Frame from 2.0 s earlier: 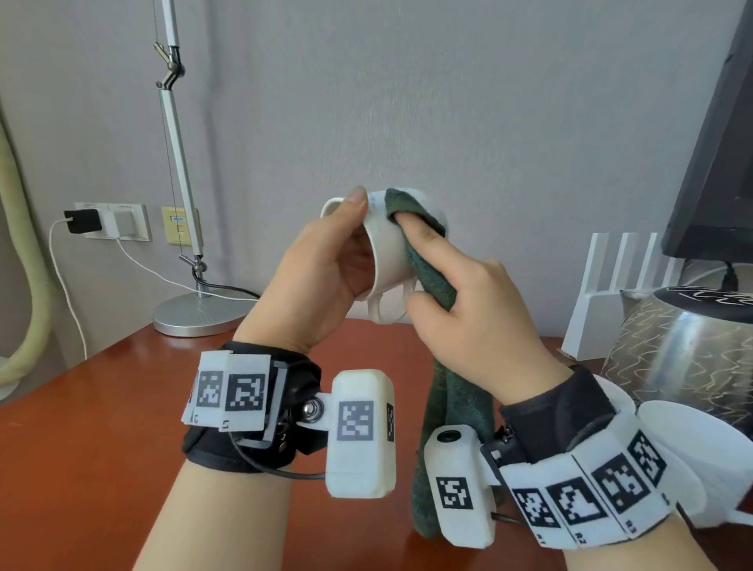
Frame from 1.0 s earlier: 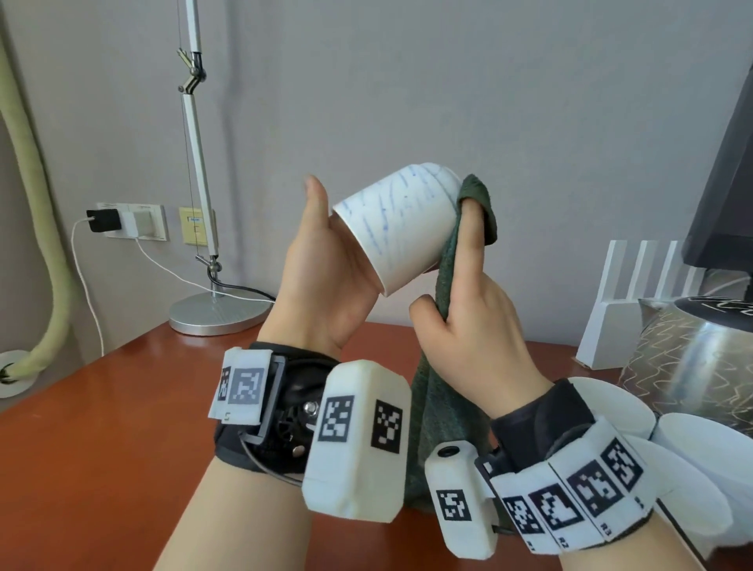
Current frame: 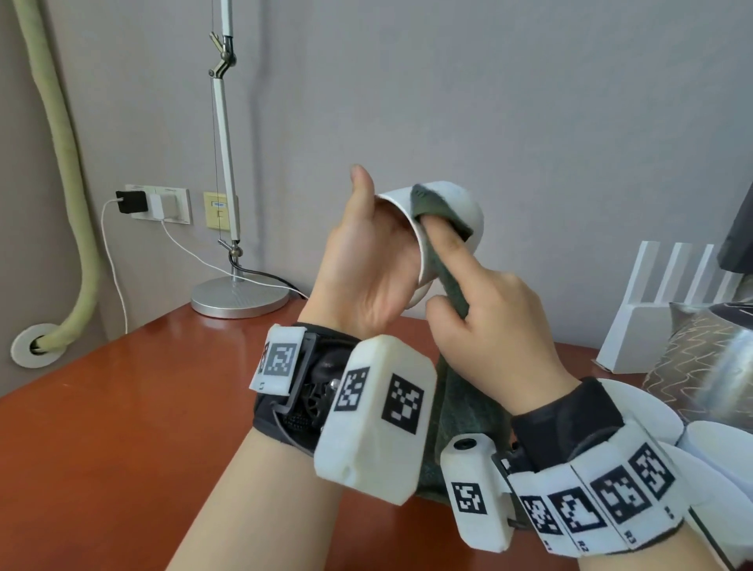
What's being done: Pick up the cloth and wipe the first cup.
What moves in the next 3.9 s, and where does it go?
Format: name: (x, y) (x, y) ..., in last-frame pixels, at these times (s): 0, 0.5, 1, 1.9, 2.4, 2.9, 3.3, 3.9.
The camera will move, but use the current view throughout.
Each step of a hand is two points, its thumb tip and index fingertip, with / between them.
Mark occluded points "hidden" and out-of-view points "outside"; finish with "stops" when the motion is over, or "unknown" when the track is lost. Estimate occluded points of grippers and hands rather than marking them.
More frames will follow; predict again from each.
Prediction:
white mug with blue marks: (445, 218) (423, 212) (436, 220) (437, 218) (431, 220) (437, 213) (411, 211) (405, 222)
dark green cloth: (456, 377) (463, 373) (474, 371) (481, 373) (475, 375) (496, 359) (520, 342) (495, 356)
left hand: (363, 170)/(452, 193) (353, 159)/(454, 176) (375, 158)/(471, 183) (383, 152)/(460, 184) (372, 152)/(468, 184) (355, 144)/(470, 171) (320, 153)/(406, 166) (333, 153)/(405, 183)
right hand: (449, 296)/(418, 208) (451, 295)/(432, 200) (467, 289)/(446, 184) (468, 292)/(453, 191) (464, 291)/(446, 192) (500, 263)/(519, 155) (529, 235)/(569, 139) (482, 272)/(454, 170)

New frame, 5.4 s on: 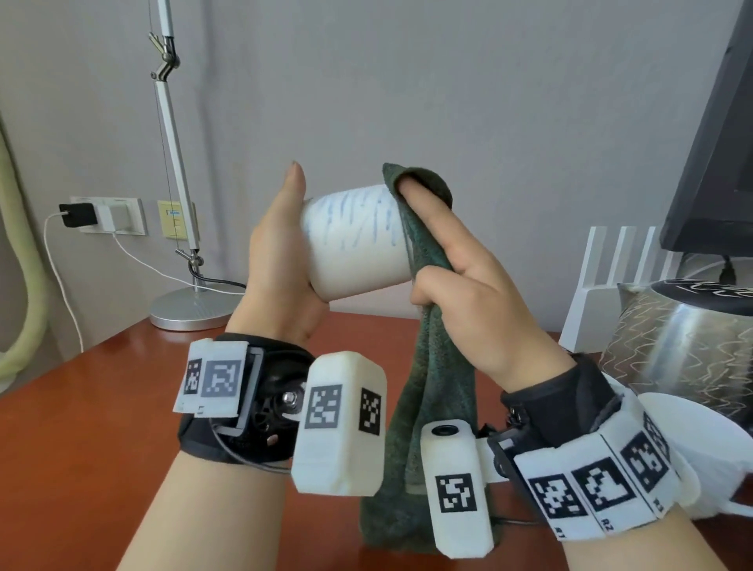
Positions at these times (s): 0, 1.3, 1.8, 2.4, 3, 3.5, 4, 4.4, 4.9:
white mug with blue marks: (359, 241) (378, 234) (333, 190) (316, 193) (301, 200) (311, 205) (368, 242) (360, 216) (355, 203)
dark green cloth: (440, 359) (436, 350) (419, 334) (404, 323) (406, 319) (404, 315) (504, 317) (442, 323) (425, 337)
left hand: (297, 166)/(341, 203) (388, 185)/(399, 204) (383, 215)/(386, 208) (370, 211)/(364, 193) (352, 217)/(347, 214) (368, 217)/(354, 214) (313, 153)/(365, 200) (269, 171)/(350, 182) (316, 167)/(350, 186)
right hand: (415, 282)/(392, 176) (434, 283)/(399, 175) (396, 260)/(416, 200) (397, 231)/(386, 251) (411, 238)/(406, 229) (430, 239)/(422, 234) (529, 178)/(540, 121) (396, 243)/(468, 135) (353, 264)/(450, 128)

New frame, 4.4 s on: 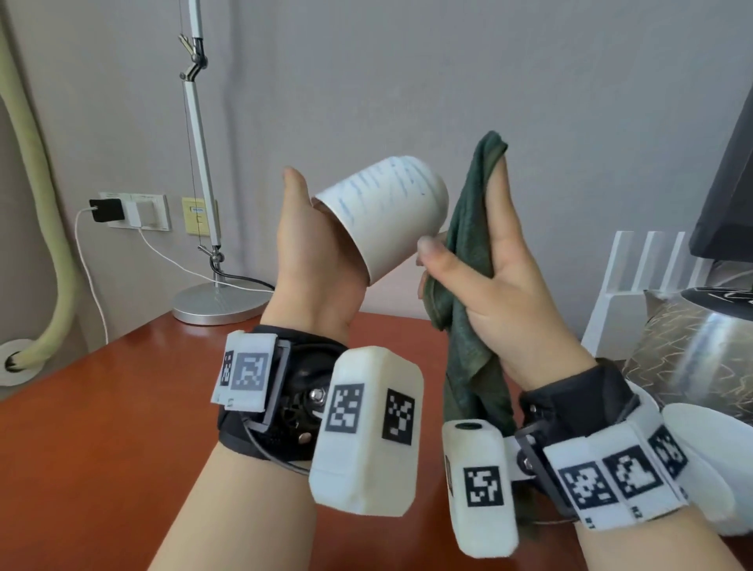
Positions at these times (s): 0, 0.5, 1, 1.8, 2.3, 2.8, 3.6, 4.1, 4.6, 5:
white mug with blue marks: (386, 215) (384, 203) (386, 216) (362, 230) (367, 235) (368, 242) (365, 242) (372, 237) (377, 235) (380, 231)
dark green cloth: (468, 324) (453, 338) (449, 344) (420, 313) (420, 314) (414, 321) (406, 332) (400, 339) (400, 335) (406, 334)
left hand: (298, 169)/(377, 181) (346, 166)/(383, 185) (306, 169)/(393, 187) (284, 184)/(370, 210) (296, 191)/(379, 217) (308, 204)/(388, 222) (299, 204)/(374, 223) (314, 213)/(366, 210) (309, 185)/(382, 215) (307, 170)/(393, 214)
right hand: (424, 243)/(500, 135) (381, 263)/(486, 128) (393, 275)/(476, 165) (408, 301)/(390, 212) (408, 307)/(393, 219) (403, 312)/(379, 225) (394, 327)/(367, 237) (390, 328)/(358, 246) (387, 325)/(362, 241) (393, 324)/(367, 239)

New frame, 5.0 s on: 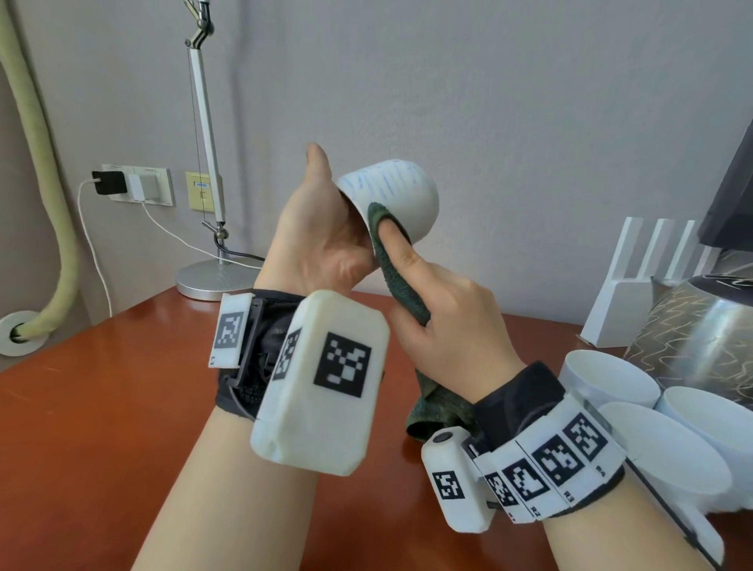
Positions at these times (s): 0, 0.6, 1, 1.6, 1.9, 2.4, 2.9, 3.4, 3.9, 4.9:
white mug with blue marks: (393, 205) (397, 208) (390, 202) (384, 203) (389, 196) (382, 199) (387, 198) (378, 196) (392, 199) (396, 201)
dark green cloth: (416, 308) (432, 296) (421, 301) (435, 292) (420, 297) (428, 292) (417, 295) (426, 293) (445, 283) (434, 285)
left hand: (321, 140)/(408, 188) (336, 133)/(426, 194) (323, 123)/(406, 182) (321, 113)/(415, 174) (315, 108)/(413, 169) (314, 112)/(412, 165) (313, 112)/(415, 165) (304, 119)/(406, 151) (324, 111)/(430, 159) (327, 104)/(412, 164)
right hand: (404, 299)/(381, 212) (422, 290)/(400, 200) (412, 293)/(383, 203) (425, 286)/(403, 188) (411, 288)/(384, 195) (419, 281)/(400, 184) (411, 286)/(408, 182) (414, 291)/(431, 183) (436, 281)/(448, 164) (426, 287)/(418, 174)

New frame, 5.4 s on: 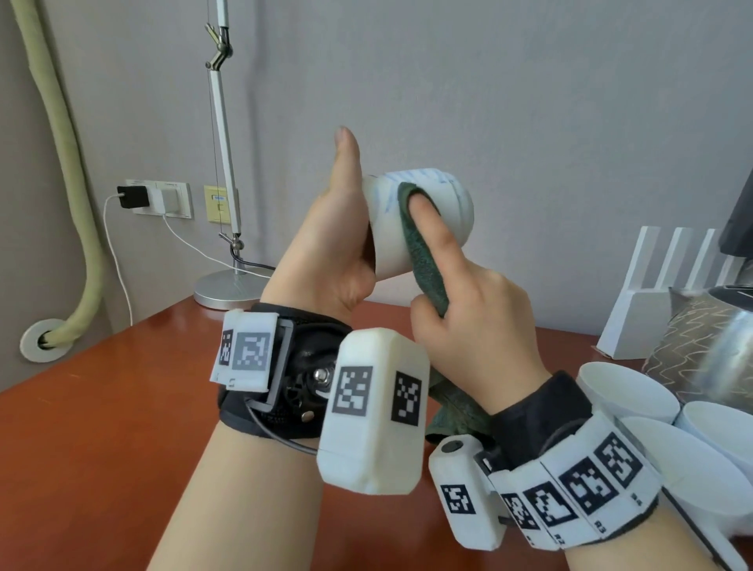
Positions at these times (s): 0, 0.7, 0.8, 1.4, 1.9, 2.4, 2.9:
white mug with blue marks: (412, 220) (405, 228) (404, 224) (428, 230) (425, 222) (408, 220) (412, 228)
dark green cloth: (438, 304) (440, 307) (426, 313) (430, 310) (423, 316) (425, 316) (437, 310)
left hand: (344, 129)/(415, 186) (346, 142)/(426, 193) (342, 145)/(422, 195) (361, 149)/(427, 204) (338, 131)/(439, 195) (324, 120)/(429, 186) (350, 124)/(450, 199)
right hand: (430, 305)/(413, 197) (432, 311)/(431, 200) (417, 317)/(407, 210) (421, 314)/(400, 210) (419, 311)/(388, 216) (420, 319)/(397, 215) (430, 316)/(405, 213)

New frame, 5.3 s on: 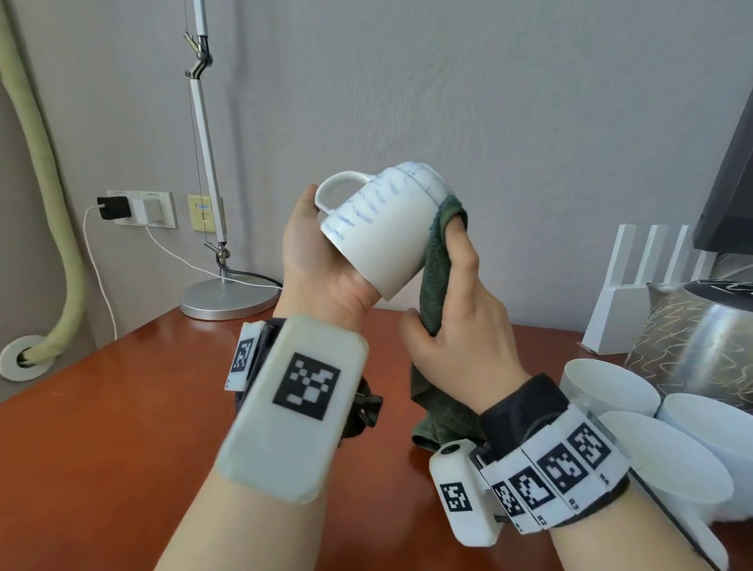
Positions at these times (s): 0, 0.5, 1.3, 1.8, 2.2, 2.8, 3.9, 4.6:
white mug with blue marks: (384, 230) (390, 248) (383, 226) (371, 225) (360, 231) (361, 241) (383, 256) (385, 242)
dark green cloth: (432, 318) (446, 354) (438, 312) (438, 311) (439, 319) (436, 315) (455, 364) (435, 321)
left hand: (340, 179)/(392, 193) (341, 173)/(420, 207) (346, 203)/(364, 179) (335, 180)/(367, 188) (307, 170)/(374, 183) (313, 154)/(392, 196) (357, 159)/(406, 219) (340, 155)/(411, 200)
right hand: (412, 313)/(436, 215) (444, 295)/(436, 196) (406, 301)/(456, 190) (410, 307)/(436, 192) (418, 314)/(403, 218) (406, 321)/(407, 202) (432, 309)/(425, 197) (429, 313)/(435, 220)

